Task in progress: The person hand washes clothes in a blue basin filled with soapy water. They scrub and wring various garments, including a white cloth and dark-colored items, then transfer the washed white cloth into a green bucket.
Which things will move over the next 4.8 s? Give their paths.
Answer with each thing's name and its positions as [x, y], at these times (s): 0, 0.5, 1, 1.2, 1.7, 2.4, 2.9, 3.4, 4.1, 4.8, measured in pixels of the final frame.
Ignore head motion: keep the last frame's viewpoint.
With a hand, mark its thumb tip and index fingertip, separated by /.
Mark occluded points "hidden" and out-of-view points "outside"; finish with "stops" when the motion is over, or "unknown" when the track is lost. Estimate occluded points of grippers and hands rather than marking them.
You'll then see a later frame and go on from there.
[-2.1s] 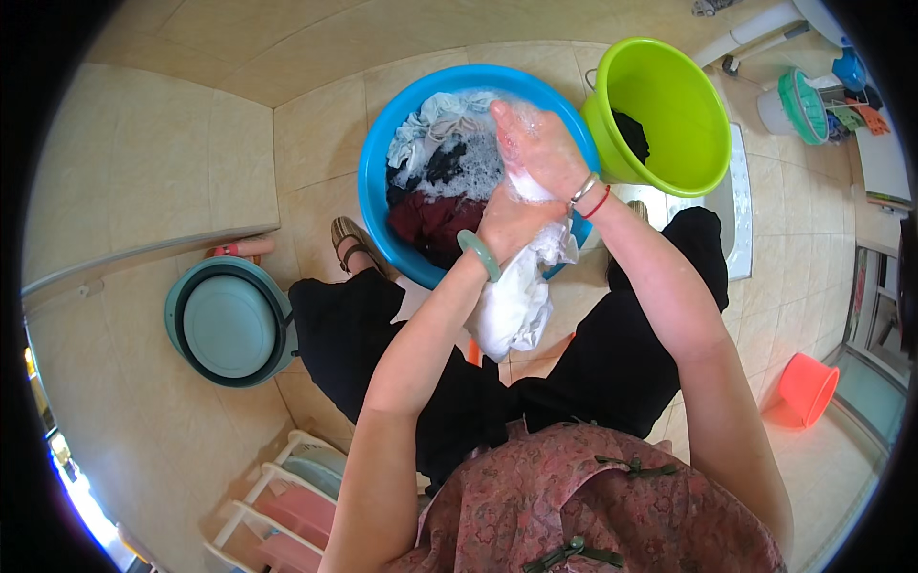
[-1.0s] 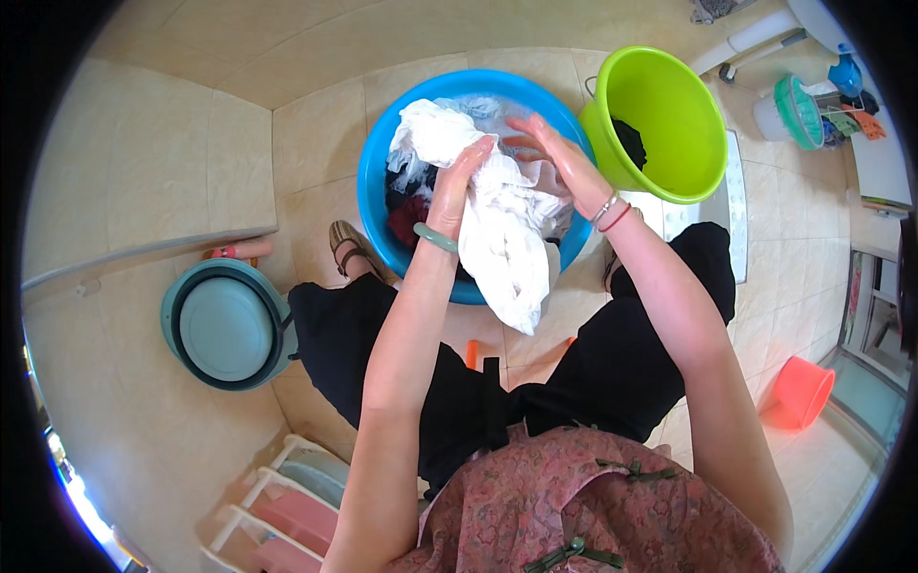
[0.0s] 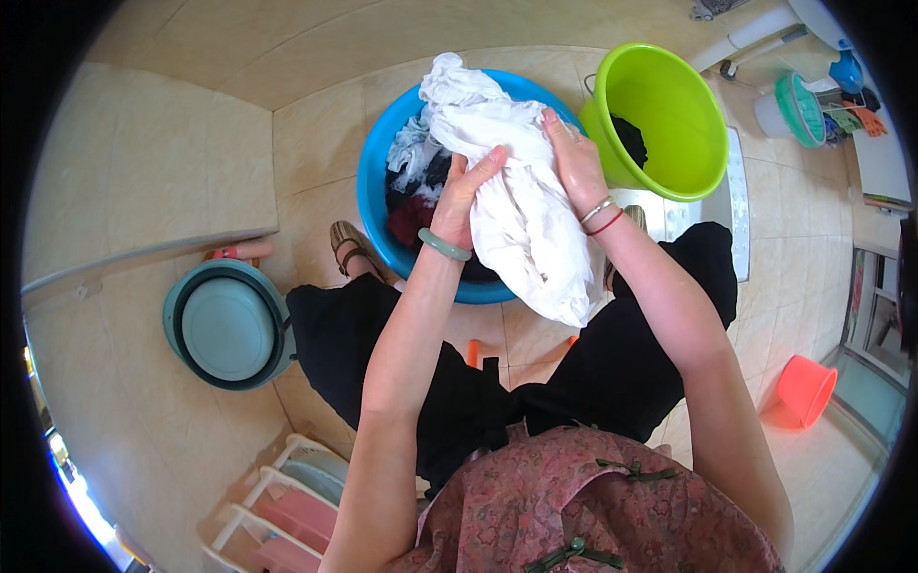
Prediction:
plain white cloth: [514, 186] [510, 178] [497, 168] [501, 156] [515, 186] [526, 162] [644, 135] [669, 122] [656, 127] [648, 131]
left hand: [497, 150]/[492, 128] [472, 140]/[510, 138] [443, 131]/[488, 124] [442, 131]/[479, 110] [401, 130]/[394, 117] [471, 155]/[500, 146] [622, 116]/[616, 104] [654, 121]/[617, 108] [652, 118]/[626, 101] [623, 79]/[626, 86]
right hand: [548, 111]/[536, 128] [563, 115]/[540, 130] [511, 153]/[529, 117] [493, 185]/[532, 124] [522, 150]/[503, 151] [548, 112]/[533, 103] [674, 86]/[649, 92] [699, 99]/[682, 101] [676, 117]/[674, 104] [690, 84]/[647, 90]

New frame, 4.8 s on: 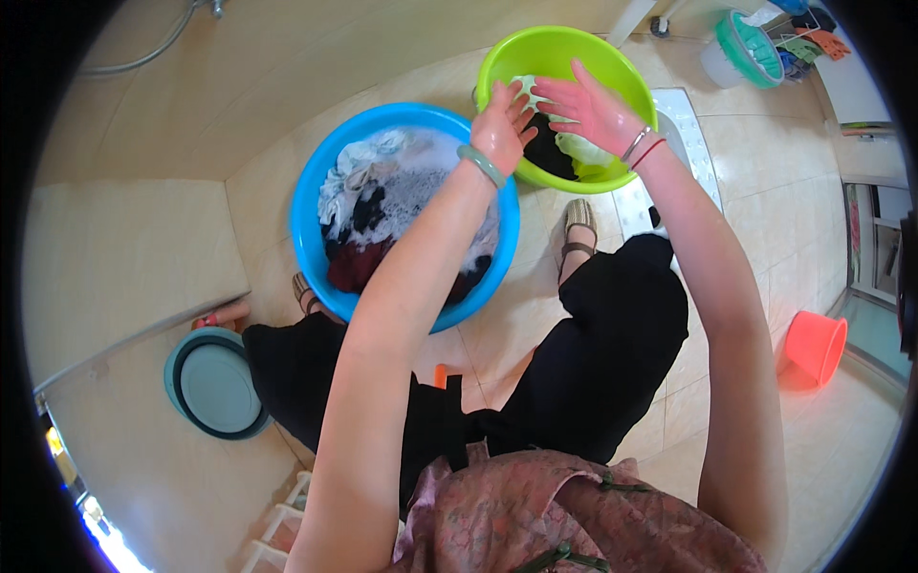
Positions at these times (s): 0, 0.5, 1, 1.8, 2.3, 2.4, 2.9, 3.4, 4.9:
black garment: [367, 209] [367, 209] [367, 209] [367, 209] [373, 213] [381, 214] [399, 215] [391, 248] [408, 250]
pale pinkish-grey garment: hidden hidden hidden hidden [340, 177] [340, 177] [340, 177] [340, 177] [358, 210]
left hand: [500, 82]/[517, 84] [345, 118]/[378, 107] [319, 141]/[352, 136] [357, 167]/[370, 158] [403, 229]/[399, 202] [403, 231]/[398, 203] [400, 248]/[392, 228] [381, 299]/[382, 276] [420, 315]/[422, 296]
right hand: [575, 61]/[536, 83] [403, 106]/[412, 127] [379, 118]/[386, 139] [389, 167]/[395, 157] [430, 224]/[430, 207] [435, 224]/[436, 214] [428, 205]/[438, 212] [428, 238]/[444, 249] [379, 194]/[362, 170]

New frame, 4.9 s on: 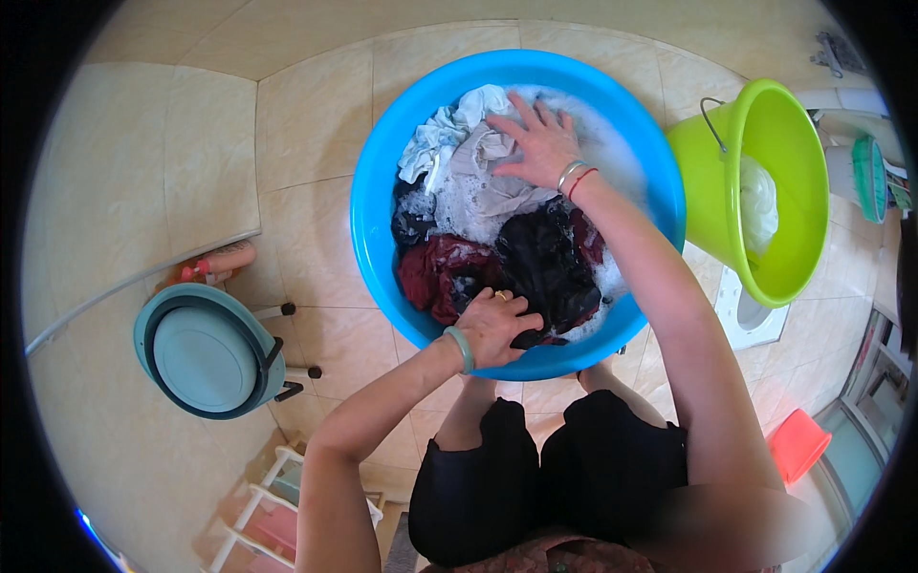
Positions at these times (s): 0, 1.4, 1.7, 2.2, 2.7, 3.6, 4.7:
white garment with blue floral print: [445, 135] [483, 163] [470, 197] [456, 211] [451, 207] [458, 190] [537, 169]
black garment: [545, 269] [535, 308] stops
pale pinkish-grey garment: [485, 183] [525, 205] [515, 201] [514, 248] [512, 259] [537, 258] [537, 258]
left hand: [522, 349]/[535, 328] [501, 228]/[487, 186] [459, 261]/[467, 225] [422, 274]/[434, 250] [491, 263]/[487, 227] [495, 261]/[482, 240] [506, 193]/[492, 156]
right hand: [506, 164]/[493, 121] [479, 314]/[466, 295] [500, 268]/[485, 251] [522, 222]/[516, 203] [525, 242]/[523, 250] [491, 159]/[518, 119] [603, 149]/[593, 137]

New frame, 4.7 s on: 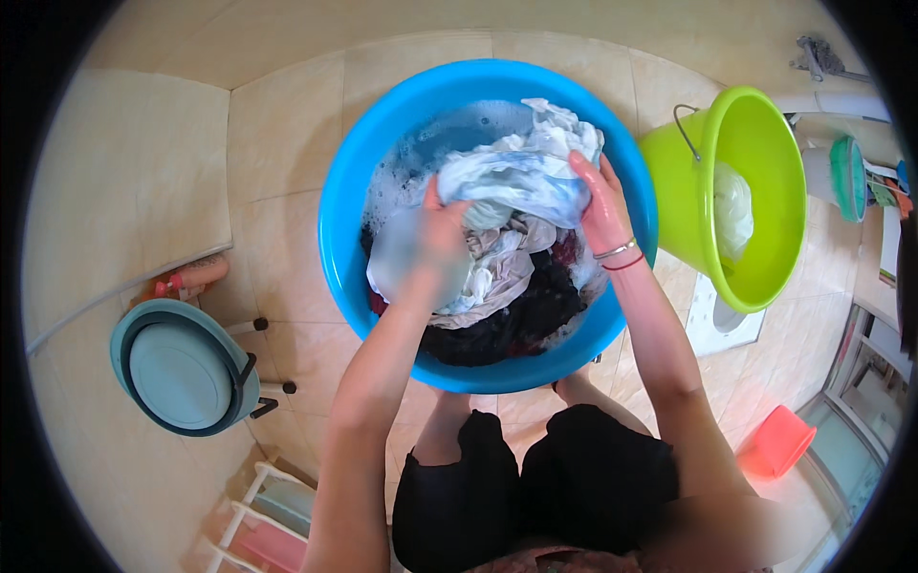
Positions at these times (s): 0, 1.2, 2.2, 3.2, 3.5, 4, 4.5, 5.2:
white garment with blue floral print: [509, 179] [459, 199] [489, 223] [486, 203] [464, 194] [479, 209] [465, 231] [489, 182]
left hand: [478, 203]/[465, 166] [424, 152]/[468, 151] [448, 188]/[465, 183] [461, 181]/[448, 161] [426, 156]/[464, 154] [427, 153]/[477, 158] [441, 190]/[462, 198] [431, 188]/[403, 143]
right hand: [576, 158]/[566, 146] [460, 244]/[456, 225] [497, 178]/[506, 181] [509, 180]/[519, 163] [470, 216]/[466, 189] [415, 293]/[427, 273] [471, 212]/[480, 212] [608, 155]/[597, 164]

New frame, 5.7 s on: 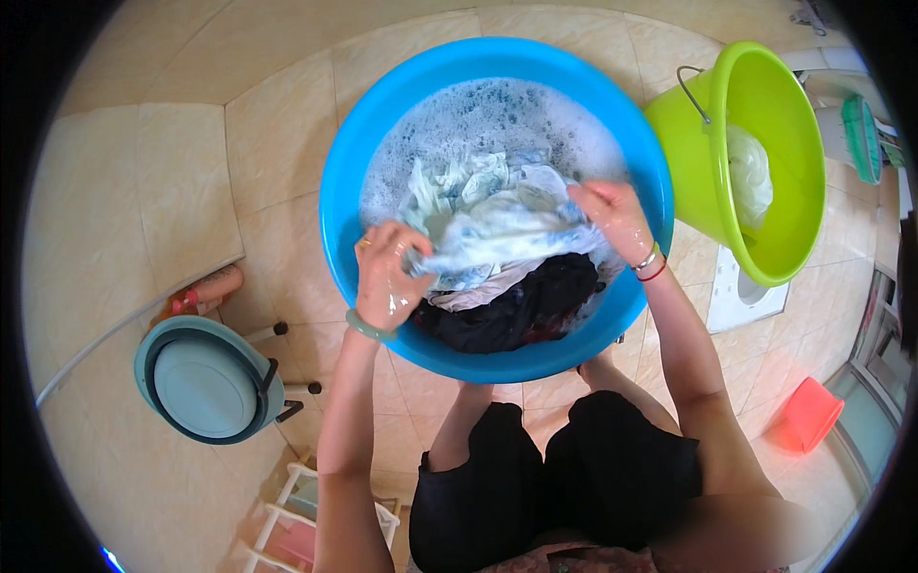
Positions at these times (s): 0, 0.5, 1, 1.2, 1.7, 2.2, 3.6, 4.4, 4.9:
white garment with blue floral print: [491, 226] [495, 223] [486, 172] [469, 162] [438, 185] [478, 185] [471, 179] [462, 180] [461, 181]
left hand: [430, 269]/[422, 255] [461, 201]/[449, 194] [348, 154]/[350, 158] [398, 161]/[380, 148] [484, 156]/[471, 137] [448, 160]/[488, 139] [460, 147]/[479, 144] [450, 180]/[473, 178] [459, 185]/[478, 174]
right hand: [572, 198]/[581, 210] [537, 191]/[537, 184] [654, 137]/[646, 129] [562, 142]/[569, 115] [514, 153]/[524, 136] [414, 293]/[412, 272] [502, 162]/[511, 146] [471, 205]/[484, 211] [472, 207]/[481, 209]

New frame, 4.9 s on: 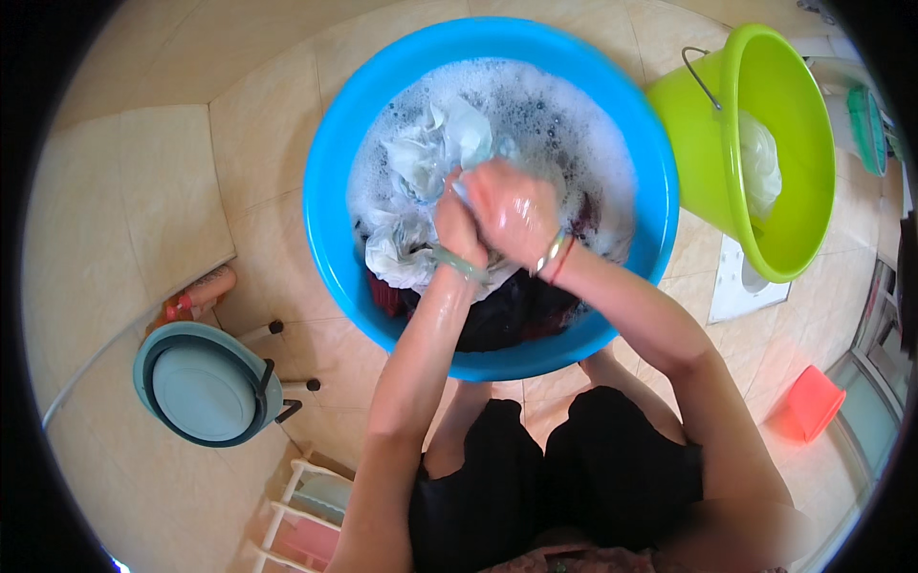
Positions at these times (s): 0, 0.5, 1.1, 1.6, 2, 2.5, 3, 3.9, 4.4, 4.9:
white garment with blue floral print: [450, 172] [444, 177] [470, 185] [465, 180] [480, 189] [481, 187] [478, 180] [487, 197] [466, 199] [479, 182]
left hand: [449, 175]/[469, 163] [449, 176]/[470, 172] [595, 217]/[579, 198] [430, 144]/[420, 139] [449, 166]/[470, 148] [438, 156]/[459, 147] [434, 141]/[427, 134] [417, 170]/[452, 169] [390, 160]/[418, 125] [407, 171]/[404, 158]
right hand: [462, 199]/[472, 201] [467, 189]/[478, 189] [525, 131]/[542, 130] [467, 174]/[454, 150] [411, 270]/[431, 261] [492, 129]/[500, 136] [493, 142]/[488, 125] [422, 225]/[441, 223] [489, 195]/[492, 180] [538, 147]/[543, 110]

